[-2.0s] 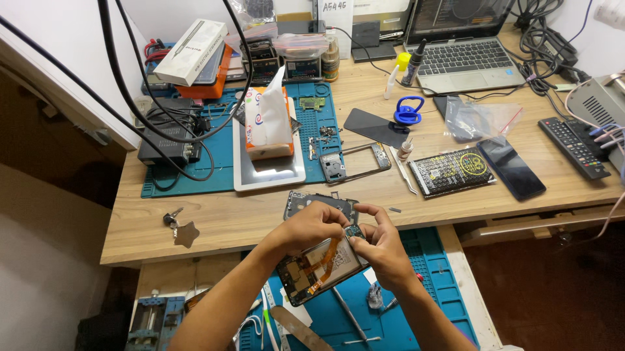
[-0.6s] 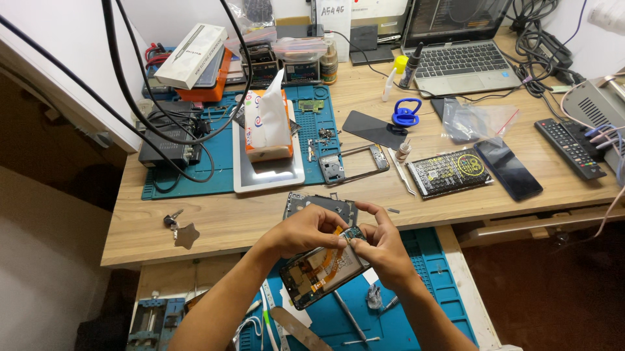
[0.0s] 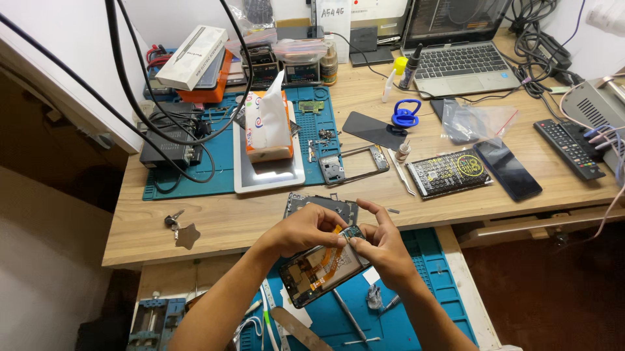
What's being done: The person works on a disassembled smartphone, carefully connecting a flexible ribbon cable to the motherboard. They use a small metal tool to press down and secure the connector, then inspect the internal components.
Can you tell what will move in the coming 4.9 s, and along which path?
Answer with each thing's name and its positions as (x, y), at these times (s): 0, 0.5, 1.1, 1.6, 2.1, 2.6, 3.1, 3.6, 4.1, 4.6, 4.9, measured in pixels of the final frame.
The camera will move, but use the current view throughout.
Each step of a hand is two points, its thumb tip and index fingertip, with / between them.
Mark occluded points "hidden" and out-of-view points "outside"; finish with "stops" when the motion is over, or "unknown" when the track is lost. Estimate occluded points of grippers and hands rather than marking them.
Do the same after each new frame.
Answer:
right hand: (351, 240)/(357, 201) (353, 238)/(361, 198) (353, 238)/(362, 198) (354, 237)/(361, 198) (356, 238)/(360, 198) (357, 237)/(351, 206) (352, 241)/(351, 205) (351, 240)/(350, 207) (352, 239)/(348, 210) (352, 239)/(344, 228) (353, 239)/(344, 230)

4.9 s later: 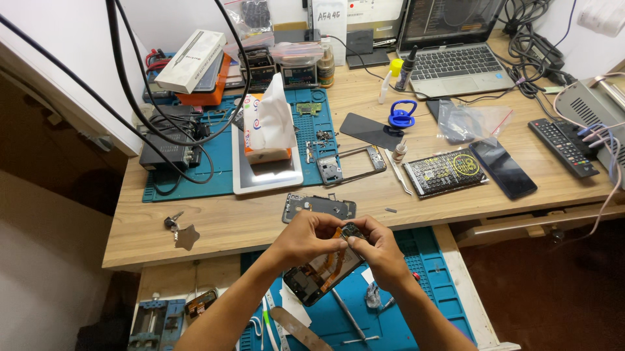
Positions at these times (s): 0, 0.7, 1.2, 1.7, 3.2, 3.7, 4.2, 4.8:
opened smartphone with orange ribbon cables: (326, 263) (324, 263) (326, 266) (328, 266) (331, 271) (334, 271) (348, 258) (342, 224)
left hand: (348, 245)/(353, 232) (345, 241)/(350, 233) (347, 248)/(353, 236) (348, 245)/(351, 234) (349, 239)/(351, 233) (347, 234)/(354, 232) (342, 227)/(354, 224) (355, 250)/(344, 221)
right hand: (350, 237)/(342, 229) (348, 238)/(338, 224) (348, 239)/(340, 227) (350, 238)/(341, 224) (355, 233)/(341, 221) (351, 240)/(343, 223) (367, 228)/(361, 213) (379, 218)/(380, 207)

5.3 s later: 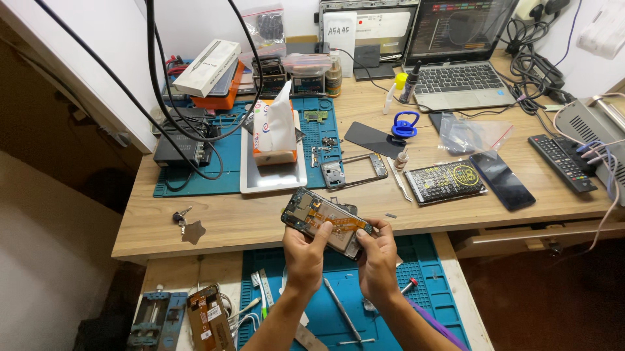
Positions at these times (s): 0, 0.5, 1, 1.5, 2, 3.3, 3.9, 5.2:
opened smartphone with orange ribbon cables: (327, 223) (325, 236) (336, 268) (336, 256) (335, 259) (341, 265) (327, 261) (336, 265)
left hand: (329, 223)/(318, 207) (326, 234)/(320, 217) (342, 267)/(341, 245) (336, 250)/(336, 229) (335, 251)/(338, 234) (344, 253)/(349, 241) (327, 243)/(331, 232) (342, 249)/(347, 235)
right hand: (362, 232)/(365, 220) (370, 227)/(352, 216) (342, 250)/(340, 212) (345, 241)/(350, 205) (351, 240)/(351, 209) (344, 244)/(346, 222) (344, 226)/(337, 211) (341, 239)/(341, 227)

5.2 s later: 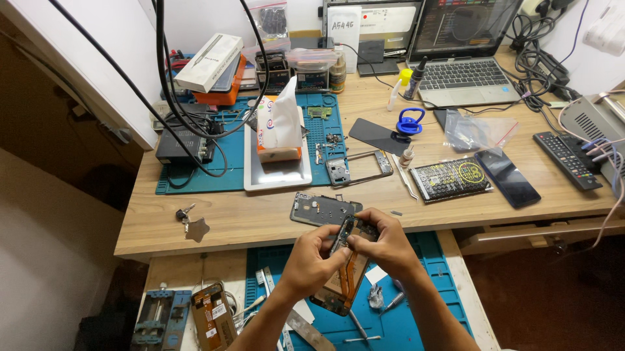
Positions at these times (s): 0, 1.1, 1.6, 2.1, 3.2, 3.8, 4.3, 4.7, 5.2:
opened smartphone with orange ribbon cables: (345, 265) (345, 264) (339, 241) (317, 226) (341, 289) (347, 294) (347, 295) (344, 293) (331, 252)
left hand: (351, 249)/(356, 234) (355, 253)/(351, 230) (341, 230)/(332, 212) (289, 242)/(284, 224) (341, 261)/(349, 260) (354, 269)/(357, 270) (356, 268)/(357, 271) (347, 265)/(348, 270) (304, 237)/(310, 233)
right hand: (349, 239)/(349, 226) (355, 241)/(351, 216) (383, 217)/(371, 195) (356, 245)/(349, 218) (362, 252)/(348, 236) (353, 256)/(345, 245) (351, 254)/(346, 247) (357, 247)/(344, 229) (346, 256)/(338, 227)

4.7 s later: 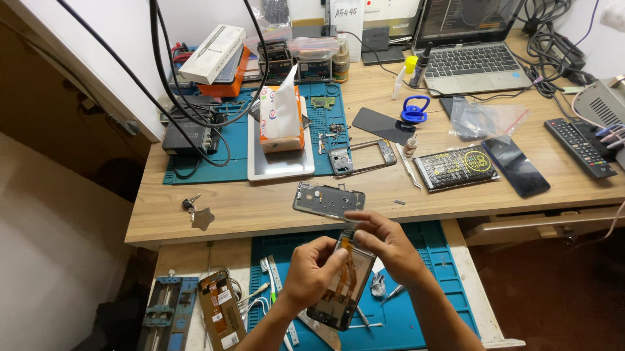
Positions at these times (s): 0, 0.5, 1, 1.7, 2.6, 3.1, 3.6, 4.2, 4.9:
opened smartphone with orange ribbon cables: (344, 279) (331, 240) (333, 248) (333, 250) (334, 250) (332, 255) (351, 277) (349, 296) (343, 297)
left hand: (347, 252)/(348, 256) (304, 224)/(311, 221) (303, 227)/(306, 222) (305, 229)/(306, 224) (306, 230)/(306, 226) (304, 233)/(303, 227) (330, 246)/(329, 239) (331, 264)/(329, 255) (328, 262)/(328, 253)
right hand: (357, 234)/(344, 217) (346, 243)/(339, 215) (347, 248)/(337, 219) (346, 249)/(335, 221) (347, 251)/(334, 220) (348, 251)/(332, 225) (348, 250)/(335, 218) (329, 274)/(319, 234) (327, 270)/(315, 238)

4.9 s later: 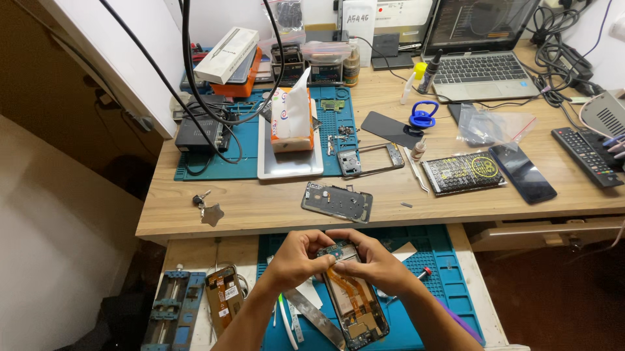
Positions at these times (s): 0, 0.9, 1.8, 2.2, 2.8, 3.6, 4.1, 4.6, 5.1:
opened smartphone with orange ribbon cables: (352, 294) (350, 259) (359, 269) stops
left hand: (337, 259)/(337, 251) (323, 231)/(325, 223) (334, 241)/(335, 230) (335, 240)/(335, 229) (334, 242)/(335, 229) (334, 240)/(335, 229) (332, 243)/(337, 230) (331, 243)/(336, 231) (328, 232)/(335, 229)
right hand: (337, 266)/(324, 236) (363, 241)/(343, 212) (349, 245)/(337, 224) stops

